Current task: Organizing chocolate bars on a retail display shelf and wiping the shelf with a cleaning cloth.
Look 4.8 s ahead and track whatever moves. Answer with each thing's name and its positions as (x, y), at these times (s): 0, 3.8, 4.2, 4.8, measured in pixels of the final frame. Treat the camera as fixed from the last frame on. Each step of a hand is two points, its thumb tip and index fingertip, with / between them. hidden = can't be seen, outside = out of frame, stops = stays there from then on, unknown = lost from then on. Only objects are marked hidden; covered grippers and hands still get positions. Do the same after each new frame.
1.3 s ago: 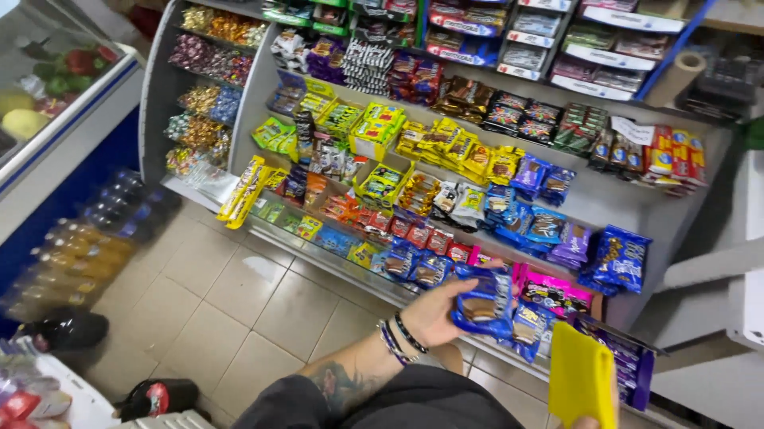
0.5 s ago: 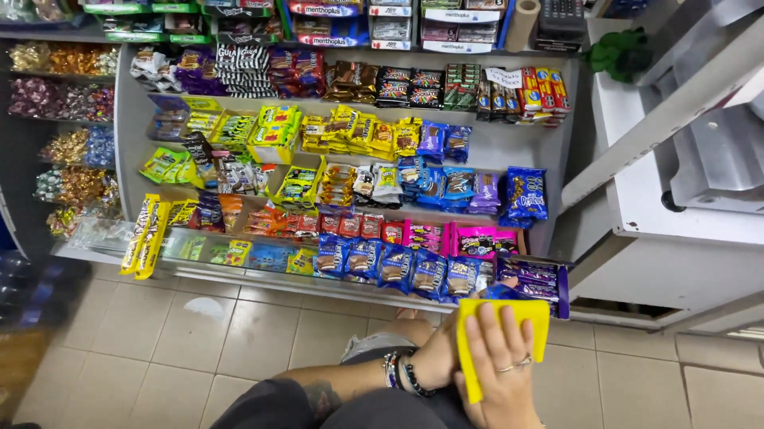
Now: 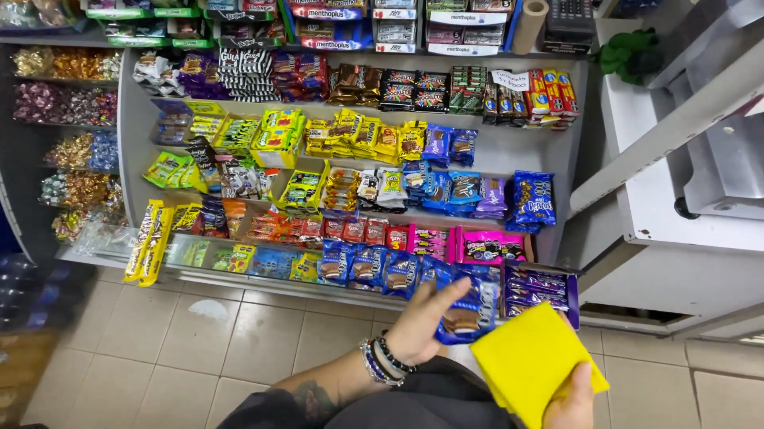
yellow cleaning cloth: (537, 361) (524, 265) (511, 240) (497, 274)
blue alfajor packet: (335, 263) (383, 226) (485, 207) (486, 213)
left hand: (469, 284)/(475, 281) (398, 261)/(378, 222) (483, 240)/(503, 237) (444, 207)/(487, 228)
right hand: (582, 347)/(552, 320) (536, 260)/(543, 264) (480, 276)/(486, 232) (468, 305)/(460, 274)

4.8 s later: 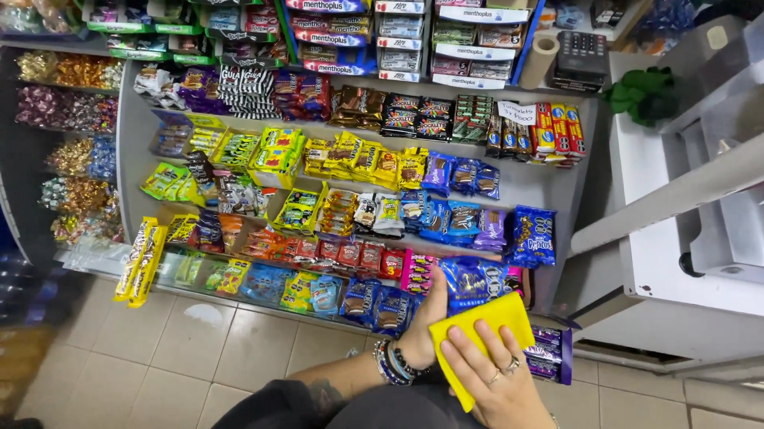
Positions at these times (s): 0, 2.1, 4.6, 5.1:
yellow cleaning cloth: (483, 343) (562, 349) hidden hidden
blue alfajor packet: (475, 284) (527, 217) (473, 172) (469, 181)
left hand: (433, 267)/(478, 284) (512, 237)/(529, 239) (481, 221)/(485, 193) (368, 297)/(344, 285)
right hand: (452, 371)/(444, 344) (572, 369)/(577, 334) unknown

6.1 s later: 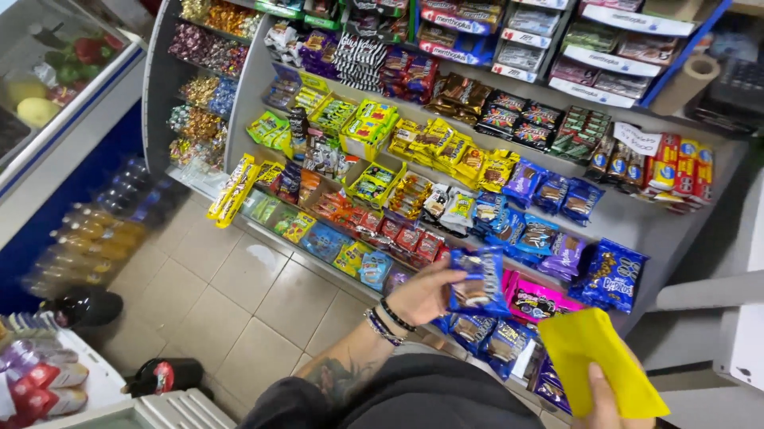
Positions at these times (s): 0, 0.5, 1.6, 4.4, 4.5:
yellow cleaning cloth: (597, 362) (563, 365) (528, 364) hidden (588, 386)
blue alfajor packet: (477, 281) (563, 315) (522, 300) hidden hidden
blue alfajor packet: (443, 322) (443, 322) (443, 322) (447, 290) (448, 291)
left hand: (464, 272)/(481, 264) (523, 303)/(583, 298) (494, 258)/(550, 286) (448, 289)/(423, 277) (452, 305)/(425, 276)
right hand: (585, 354)/(614, 347) (514, 369)/(541, 349) (495, 388)/(500, 358) unknown

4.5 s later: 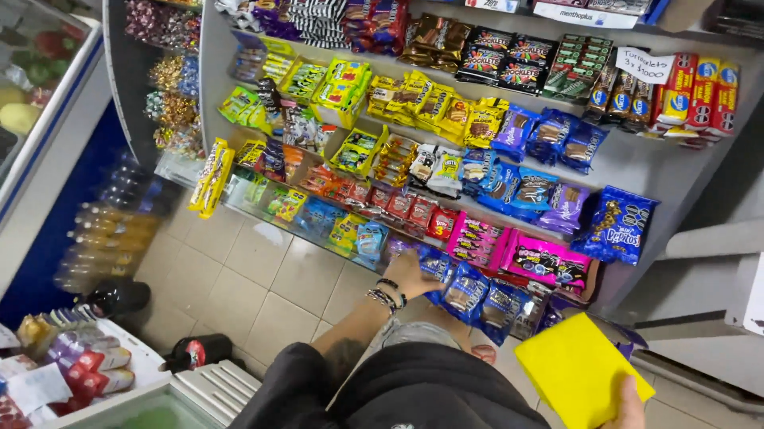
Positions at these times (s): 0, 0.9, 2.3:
yellow cleaning cloth: (580, 371) outside outside
blue alfajor packet: (434, 273) (578, 405) outside
left hand: (443, 284)/(415, 254) (527, 380)/(603, 393) outside/(610, 382)
right hand: (630, 368)/(611, 362) outside outside/(591, 416)

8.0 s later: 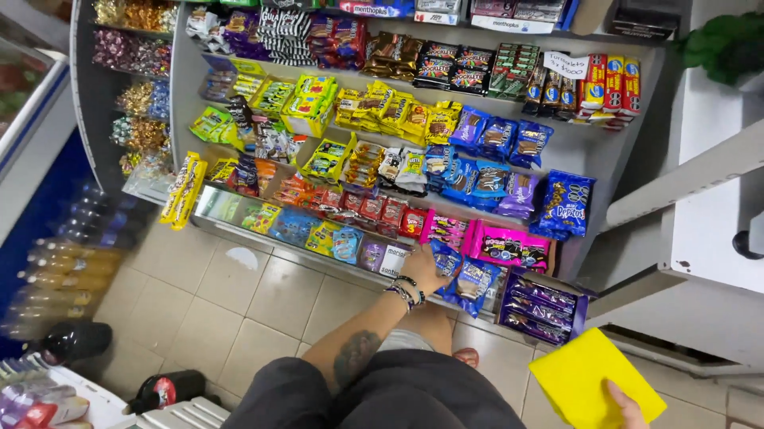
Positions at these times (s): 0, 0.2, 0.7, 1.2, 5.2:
yellow cleaning cloth: (593, 381) (583, 388) (531, 358) (473, 334) (590, 353)
blue alfajor packet: (444, 267) (437, 271) (418, 267) (465, 279) hidden
left hand: (453, 281)/(429, 254) (444, 290)/(422, 253) (429, 269)/(424, 263) (454, 273)/(466, 307) (479, 261)/(472, 265)
right hand: (603, 370)/(601, 372) (585, 374)/(598, 377) (533, 347)/(557, 366) (438, 343)/(453, 306) (623, 348)/(616, 348)

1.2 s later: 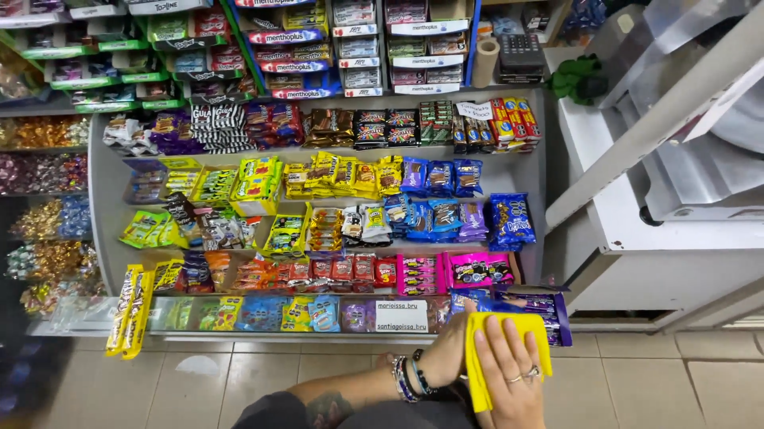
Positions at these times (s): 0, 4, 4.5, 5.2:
yellow cleaning cloth: (507, 354) (587, 338) (580, 346) (595, 368)
blue alfajor packet: hidden (466, 306) (543, 299) (603, 371)
left hand: (468, 304)/(486, 332) (462, 288)/(456, 294) (518, 277)/(509, 285) (598, 320)/(587, 322)
right hand: (478, 374)/(480, 334) (610, 324)/(603, 326) (556, 371)/(570, 344) (601, 353)/(574, 333)

